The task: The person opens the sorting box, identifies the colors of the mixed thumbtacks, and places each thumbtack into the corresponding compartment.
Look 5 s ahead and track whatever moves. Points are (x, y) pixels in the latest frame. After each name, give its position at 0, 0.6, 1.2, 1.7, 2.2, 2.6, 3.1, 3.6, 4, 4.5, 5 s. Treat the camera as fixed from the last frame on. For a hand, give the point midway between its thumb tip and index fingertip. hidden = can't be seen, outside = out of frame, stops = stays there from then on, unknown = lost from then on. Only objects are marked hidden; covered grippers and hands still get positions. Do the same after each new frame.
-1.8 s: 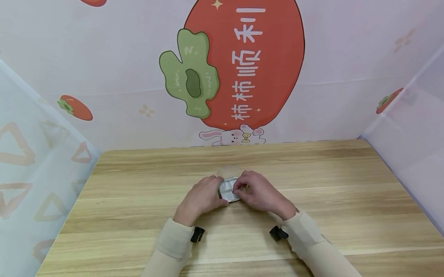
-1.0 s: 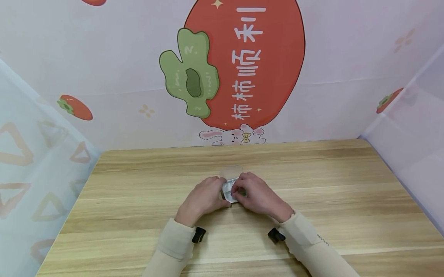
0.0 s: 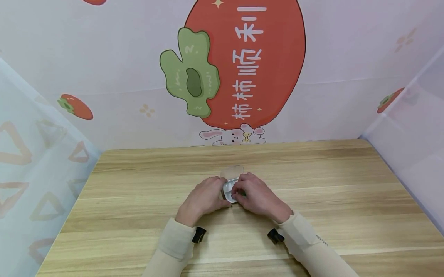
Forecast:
pink thumbtack: hidden hidden (234, 198) (234, 199) (233, 199) (233, 198) (231, 198) (228, 196) stops
left hand: (225, 199) (225, 199) (225, 199) (225, 197) (224, 197) (224, 196) (223, 194) (220, 192) stops
right hand: (230, 198) (230, 199) (232, 196) (240, 187) (242, 185) (245, 183) (246, 183) (245, 183) (244, 184) stops

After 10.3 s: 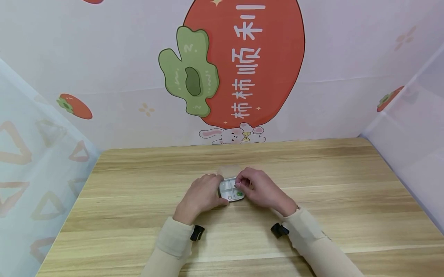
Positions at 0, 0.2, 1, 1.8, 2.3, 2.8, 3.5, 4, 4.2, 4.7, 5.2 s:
pink thumbtack: (230, 197) (230, 199) (234, 201) (235, 202) (236, 203) (237, 203) (234, 201) (232, 198) stops
pale silvery thumbtack: (236, 185) (235, 186) (234, 190) hidden hidden hidden (231, 191) (229, 189) stops
right hand: (234, 187) (233, 189) (231, 192) (230, 191) (231, 191) (231, 191) (232, 190) (242, 180) (243, 180) (244, 182) (244, 183)

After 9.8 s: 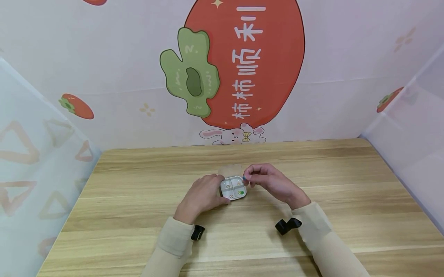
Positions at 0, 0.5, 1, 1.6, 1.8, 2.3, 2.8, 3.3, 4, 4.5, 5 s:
blue thumbtack: (245, 178) (242, 179) (236, 183) (237, 185) (237, 185) (238, 186) (237, 188) stops
right hand: (242, 179) (239, 180) (233, 186) stops

